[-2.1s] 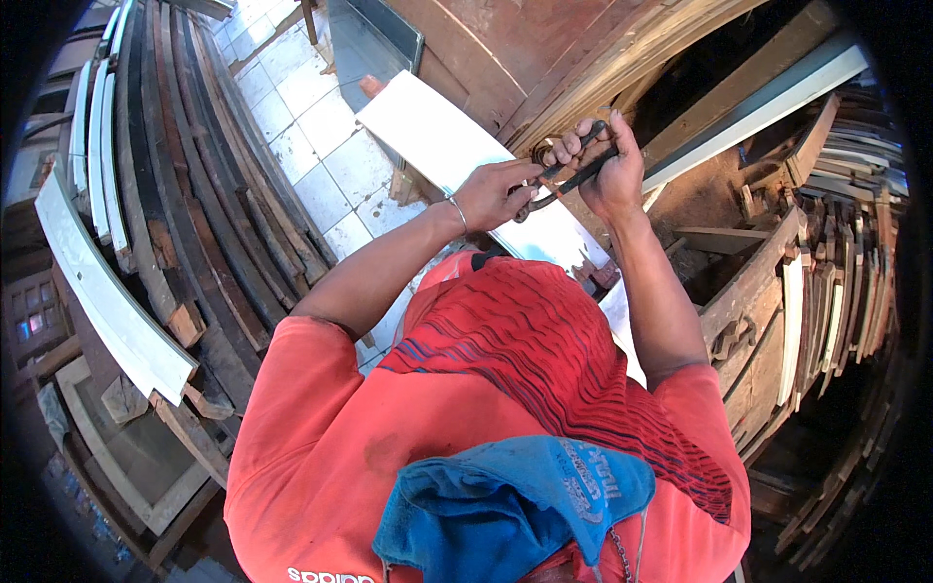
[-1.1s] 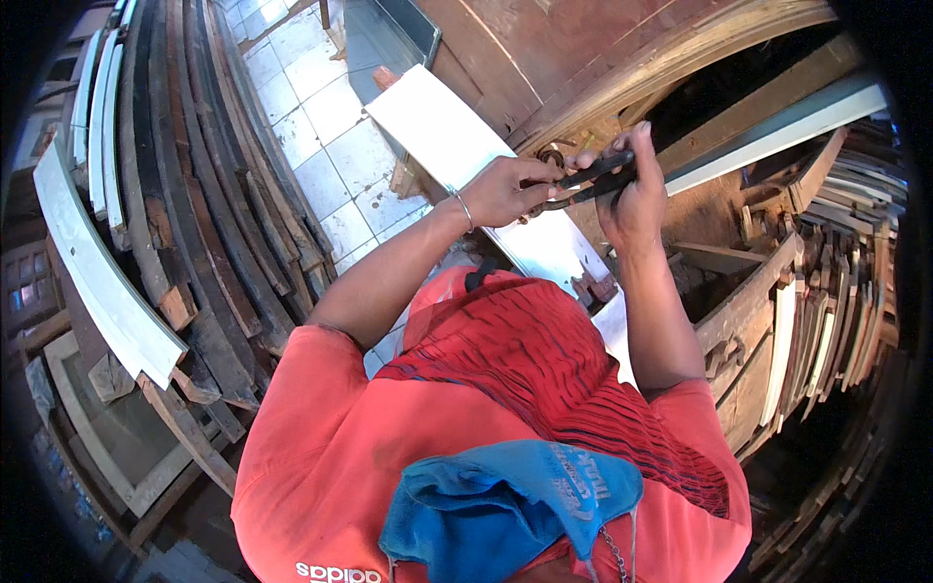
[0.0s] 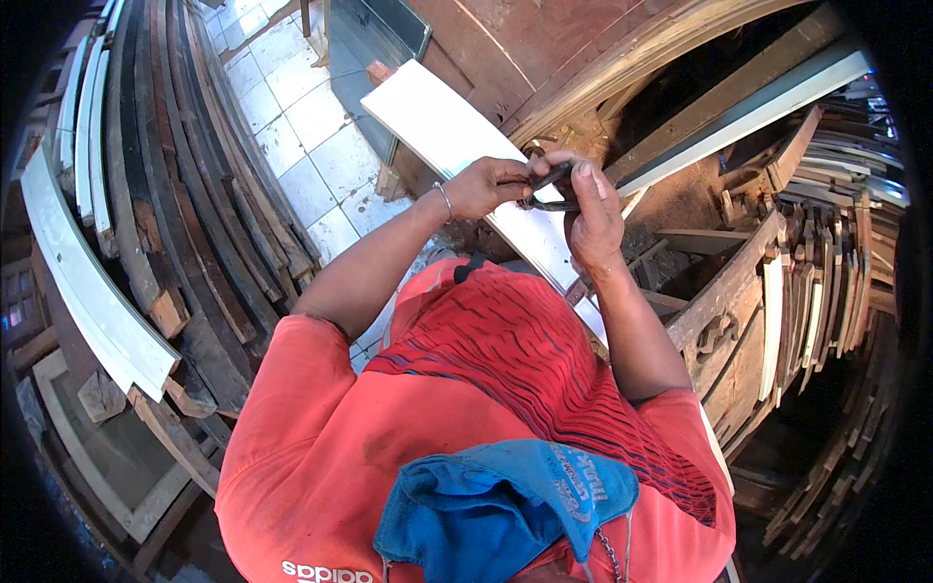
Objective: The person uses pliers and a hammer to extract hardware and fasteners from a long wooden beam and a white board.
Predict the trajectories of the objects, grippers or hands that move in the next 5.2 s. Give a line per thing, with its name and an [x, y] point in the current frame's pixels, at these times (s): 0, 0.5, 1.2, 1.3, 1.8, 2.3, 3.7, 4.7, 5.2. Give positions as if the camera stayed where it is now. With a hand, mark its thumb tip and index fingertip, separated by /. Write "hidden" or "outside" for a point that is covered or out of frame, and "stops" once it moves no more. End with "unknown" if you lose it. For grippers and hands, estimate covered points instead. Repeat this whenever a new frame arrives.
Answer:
black-handled pincer pliers: [548, 191] [549, 198] [549, 253] [550, 258] [575, 214] [578, 172] [511, 197] [551, 206] [546, 197]
left hand: [528, 195]/[535, 184] [525, 199]/[532, 187] [525, 261]/[537, 246] [528, 261]/[539, 245] [581, 224]/[583, 209] [556, 229]/[577, 200] [519, 234]/[523, 225] [524, 243]/[541, 229] [555, 217]/[550, 200]
right hand: [583, 166]/[551, 162] [575, 172]/[541, 187] [541, 260]/[547, 260] [546, 258]/[552, 258] [536, 212]/[580, 187] [566, 164]/[570, 173] [503, 223]/[524, 206] [532, 220]/[557, 213] [526, 166]/[556, 190]

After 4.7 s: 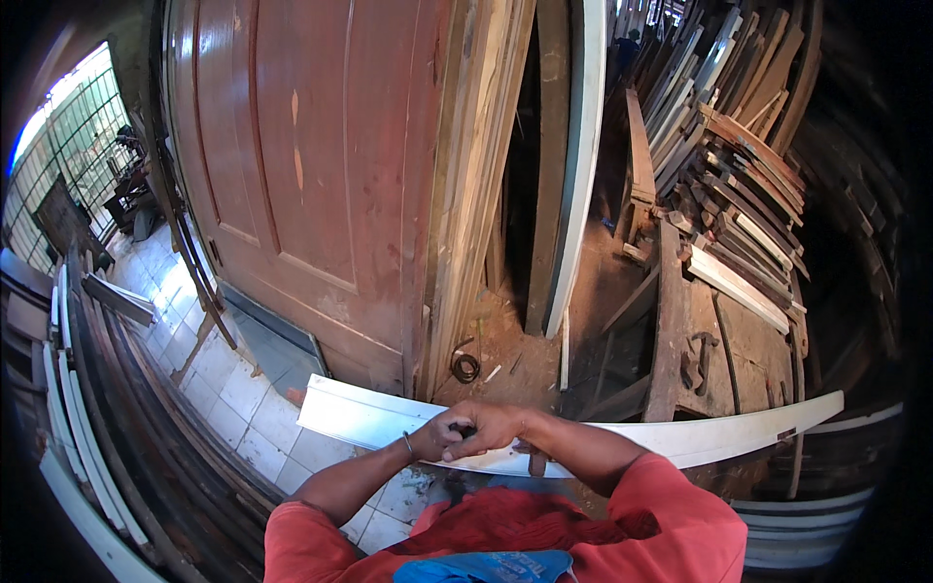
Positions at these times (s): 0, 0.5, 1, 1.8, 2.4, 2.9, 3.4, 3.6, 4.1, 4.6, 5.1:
black-handled pincer pliers: [464, 430] [457, 426] [434, 410] [450, 436] [426, 425] [449, 443] [453, 428] [437, 414] [442, 422] [450, 414] [456, 421]
left hand: [471, 461]/[477, 443] [482, 427]/[470, 418] [464, 441]/[463, 421] [468, 445]/[471, 422] [481, 431]/[458, 414] [464, 443]/[459, 416] [471, 436]/[464, 426] [468, 430]/[457, 410] [479, 450]/[472, 428] [466, 421]/[455, 406] [466, 424]/[455, 412]
right hand: [446, 458]/[462, 440] [418, 426]/[449, 426] [422, 441]/[433, 423] [437, 463]/[421, 448] [393, 440]/[413, 407] [439, 467]/[428, 457] [429, 451]/[459, 440] [412, 417]/[434, 420] [425, 452]/[444, 450] [424, 414]/[429, 413] [433, 416]/[432, 415]

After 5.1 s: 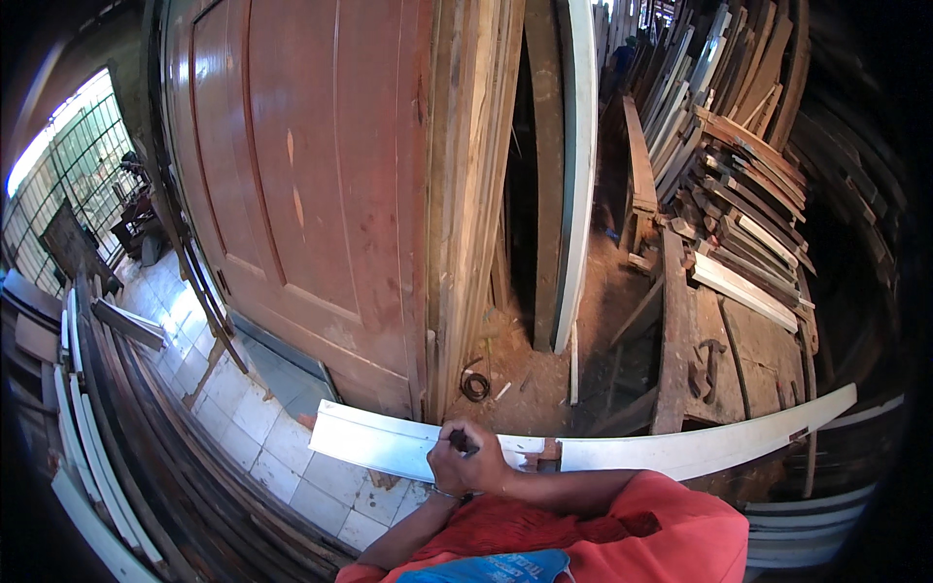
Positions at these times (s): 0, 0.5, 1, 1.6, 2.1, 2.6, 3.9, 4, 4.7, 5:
black-handled pincer pliers: [461, 442] [455, 437] [443, 433] [443, 432] [440, 434] [442, 429] [448, 437] [449, 419] [444, 431] [437, 432]
left hand: [473, 444]/[461, 433] [460, 437]/[462, 416] [473, 443]/[461, 420] [474, 434]/[456, 408] [475, 450]/[467, 430] [478, 455]/[469, 433] [475, 446]/[464, 438] [470, 435]/[458, 421] [467, 441]/[450, 424] [475, 437]/[462, 423]
right hand: [437, 439]/[436, 438] [433, 444]/[433, 434] [417, 442]/[420, 436] [416, 431]/[413, 418] [430, 458]/[408, 444] [428, 451]/[408, 428] [423, 432]/[430, 441] [417, 429]/[424, 421] [411, 450]/[420, 436] [419, 437]/[415, 425]

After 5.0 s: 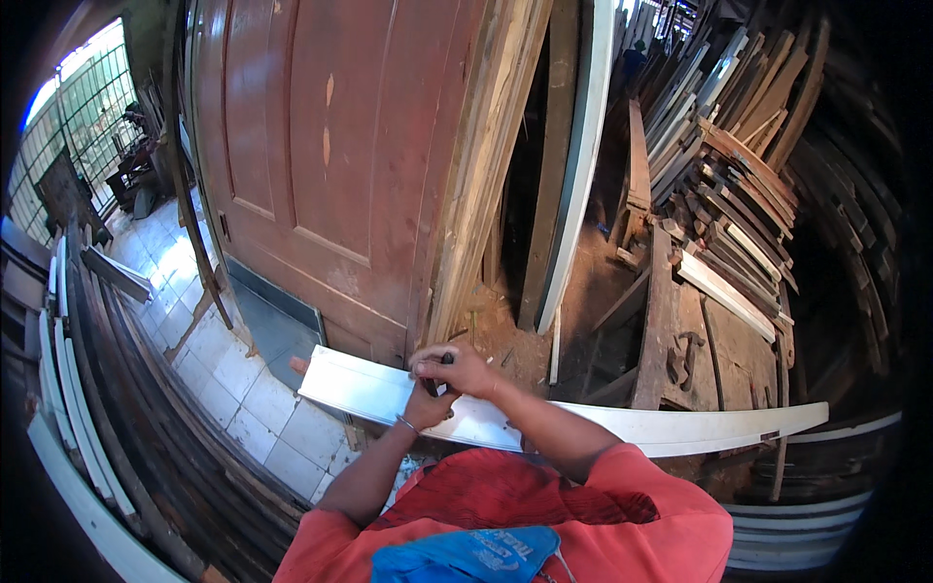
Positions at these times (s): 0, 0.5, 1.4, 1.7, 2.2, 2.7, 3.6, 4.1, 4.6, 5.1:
black-handled pincer pliers: [434, 379] [445, 382] [451, 371] [442, 382] [484, 378] [464, 386] [462, 392] [437, 396] [459, 394] [432, 386]
left hand: [468, 391]/[456, 377] [463, 403]/[459, 380] [469, 393]/[446, 360] [404, 378]/[403, 372] [448, 415]/[446, 410] [449, 387]/[454, 383] [455, 398]/[454, 389] [460, 432]/[464, 397] [475, 409]/[461, 393] [462, 418]/[456, 405]
right hand: [421, 377]/[416, 366] [425, 394]/[413, 388] [433, 346]/[436, 332] [441, 358]/[430, 348] [510, 338]/[497, 328] [475, 368]/[471, 343] [468, 369]/[461, 360] [423, 417]/[423, 414] [423, 395]/[444, 378] [420, 402]/[421, 400]

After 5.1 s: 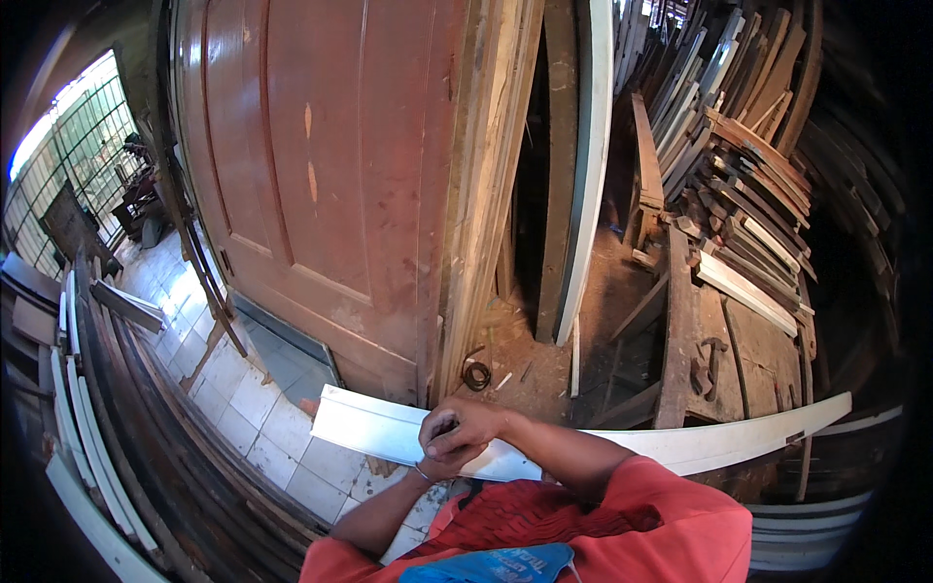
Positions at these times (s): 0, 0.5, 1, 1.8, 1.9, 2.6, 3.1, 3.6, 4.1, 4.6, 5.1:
black-handled pincer pliers: [445, 426] [448, 432] [459, 426] [452, 403] [464, 411] [409, 440] [467, 407] [462, 423] [431, 430] [477, 417] [577, 444]
left hand: [479, 452]/[472, 439] [485, 435]/[474, 422] [486, 424]/[470, 417] [484, 421]/[472, 408] [485, 417]/[469, 405] [439, 447]/[431, 436] [464, 419]/[466, 410] [461, 434]/[464, 425] [412, 434]/[415, 430] [419, 454]/[427, 447] [518, 478]/[523, 479]
right hand: [430, 450]/[432, 446] [424, 454]/[430, 447] [421, 440]/[433, 398] [414, 424]/[419, 395] [421, 423]/[438, 399] [391, 448]/[390, 444] [466, 397]/[446, 383] [455, 416]/[438, 402] [346, 407]/[372, 421] [470, 335]/[464, 355] [638, 384]/[627, 395]

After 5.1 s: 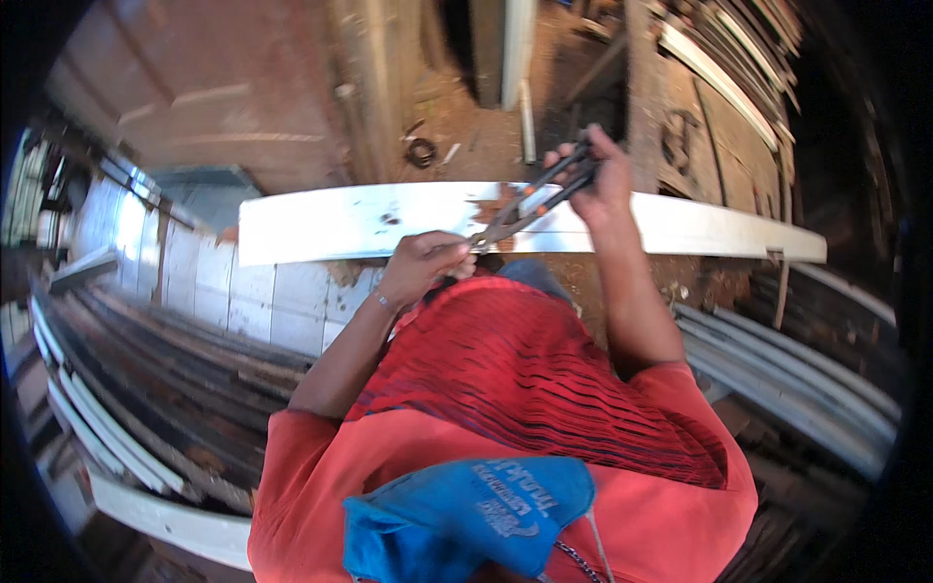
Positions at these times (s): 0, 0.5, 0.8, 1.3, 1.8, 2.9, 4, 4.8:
black-handled pincer pliers: [531, 203] [611, 258] [679, 283] [711, 219] [740, 184] stops
long white notched board: [569, 224] [569, 224] [569, 224] [569, 224] [569, 224] [569, 224] [664, 244] [644, 250]
small rusty nail: [472, 246] [573, 283] [635, 294] [673, 251] [720, 245] hidden hidden hidden
left hand: [463, 250]/[471, 250] [563, 282]/[562, 284] [638, 295]/[631, 304] [675, 253]/[670, 250] [720, 248]/[718, 247] [712, 329]/[707, 326] [696, 205]/[690, 194] [675, 264]/[682, 224]
right hand: [597, 126]/[584, 138] [679, 228]/[661, 223] [731, 264]/[714, 259] [749, 251]/[739, 235] [748, 223]/[741, 218] [630, 450]/[629, 454] [763, 267]/[773, 257] [759, 242]/[744, 235]

